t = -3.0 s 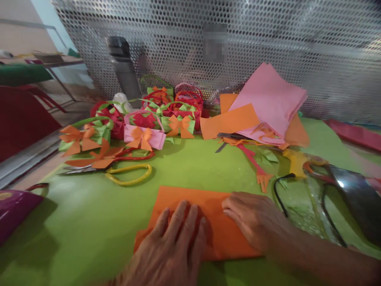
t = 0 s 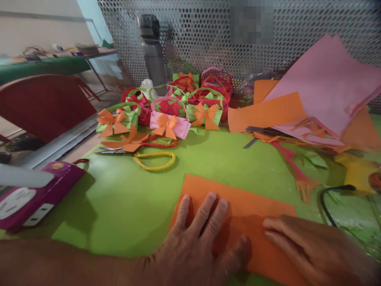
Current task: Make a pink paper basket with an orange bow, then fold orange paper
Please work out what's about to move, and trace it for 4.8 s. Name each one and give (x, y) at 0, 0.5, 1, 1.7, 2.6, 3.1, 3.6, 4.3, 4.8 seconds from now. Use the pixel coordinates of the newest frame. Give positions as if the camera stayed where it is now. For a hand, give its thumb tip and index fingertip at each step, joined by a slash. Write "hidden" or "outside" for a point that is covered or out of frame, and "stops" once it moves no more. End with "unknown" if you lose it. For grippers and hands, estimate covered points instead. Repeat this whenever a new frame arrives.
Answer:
orange paper sheet with fold creases: (237, 230) (237, 231) (234, 222) (234, 219) (226, 210) (226, 210) (224, 205) (223, 192) (223, 190)
left hand: (227, 261)/(244, 239) (223, 259)/(242, 237) (219, 265)/(241, 237) (210, 256)/(241, 235) outside/(238, 226) outside/(249, 234) outside/(247, 231) outside/(234, 207) (186, 270)/(179, 196)
right hand: (278, 231)/(262, 236) (280, 233)/(261, 237) (270, 230)/(260, 233) (268, 226)/(261, 232) (261, 215)/(257, 222) (260, 211)/(258, 221) (272, 212)/(269, 223) (231, 262)/(228, 201) (229, 265)/(230, 201)

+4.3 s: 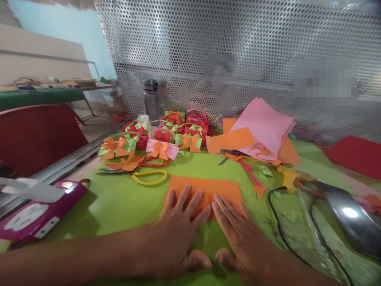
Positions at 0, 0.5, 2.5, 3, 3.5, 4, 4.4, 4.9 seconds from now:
orange paper sheet with fold creases: (205, 197) (205, 197) (208, 198) (205, 197) (200, 196) (199, 195) (197, 195) (194, 195)
left hand: (214, 272)/(212, 206) (177, 265)/(172, 206) (175, 211)/(158, 236) (173, 184)/(155, 203) (213, 230)/(202, 192) (212, 231)/(205, 192) (211, 230)/(204, 190) (215, 243)/(210, 196)
right hand: (213, 255)/(209, 206) (211, 256)/(211, 206) (210, 252)/(211, 205) (208, 252)/(210, 205) (206, 251)/(207, 203) (232, 235)/(231, 200) (228, 198)/(226, 201) (211, 212)/(219, 217)

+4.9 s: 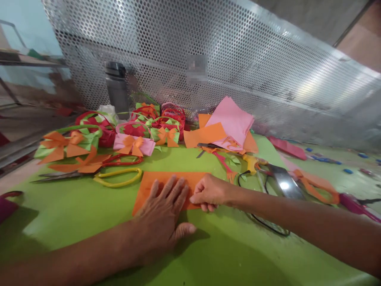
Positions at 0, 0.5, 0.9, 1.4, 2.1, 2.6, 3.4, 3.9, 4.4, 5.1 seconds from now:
left hand: (197, 230)/(190, 188) (196, 233)/(189, 189) (198, 236)/(189, 189) (197, 236)/(188, 189) (192, 235)/(190, 188) (191, 234)/(190, 189) (191, 238)/(186, 186) (194, 231)/(187, 187) (184, 213)/(173, 180) (186, 213)/(174, 178)
right hand: (192, 203)/(200, 206) (196, 205)/(208, 209) (194, 205)/(207, 209) (195, 208)/(207, 208) (222, 205)/(234, 208) (229, 200)/(240, 204) (207, 193)/(203, 177) (197, 203)/(192, 186) (194, 214)/(193, 186) (196, 197)/(196, 198)

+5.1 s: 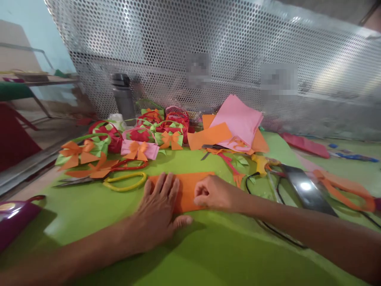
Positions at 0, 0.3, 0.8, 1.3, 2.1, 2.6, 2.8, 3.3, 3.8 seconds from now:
orange paper sheet with fold creases: (182, 192) (179, 194) (180, 192) (183, 193) (186, 199) (180, 229) (183, 228) (192, 212) (191, 205)
left hand: (189, 218)/(178, 182) (198, 248)/(191, 190) (194, 253)/(193, 194) (192, 242)/(193, 193) (178, 189)/(180, 168) (177, 204)/(183, 181) (180, 212)/(186, 185) (160, 185)/(176, 168) (161, 181)/(169, 179)
right hand: (199, 201)/(199, 202) (195, 210)/(202, 210) (213, 207)/(223, 209) (234, 192)/(237, 196) (199, 206)/(200, 207) (216, 226)/(210, 225) (218, 226)/(212, 224) (228, 194)/(222, 195) (222, 206)/(215, 210)

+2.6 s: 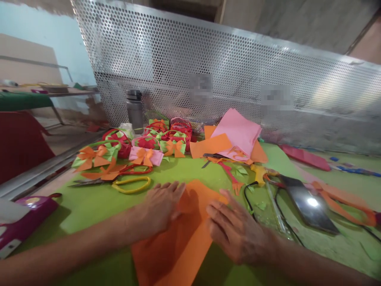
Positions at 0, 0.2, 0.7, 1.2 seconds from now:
orange paper sheet with fold creases: (180, 230) (184, 229) (192, 214) (191, 208)
left hand: (178, 207)/(184, 186) (181, 215)/(188, 190) (164, 188)/(179, 174) (165, 185)/(172, 184)
right hand: (214, 227)/(209, 228) (216, 227)/(211, 226) (226, 198)/(220, 200) (220, 211)/(215, 215)

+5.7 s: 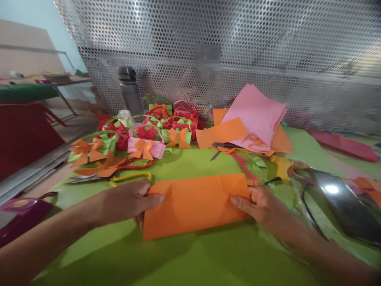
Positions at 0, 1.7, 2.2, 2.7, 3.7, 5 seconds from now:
orange paper sheet with fold creases: (198, 205) (209, 223) (209, 219) (212, 219) (199, 231) (197, 230)
left hand: (163, 195)/(146, 206) (207, 262)/(203, 210) (207, 259)/(204, 208) (206, 253)/(204, 206) (198, 275)/(201, 219) (202, 279)/(215, 226)

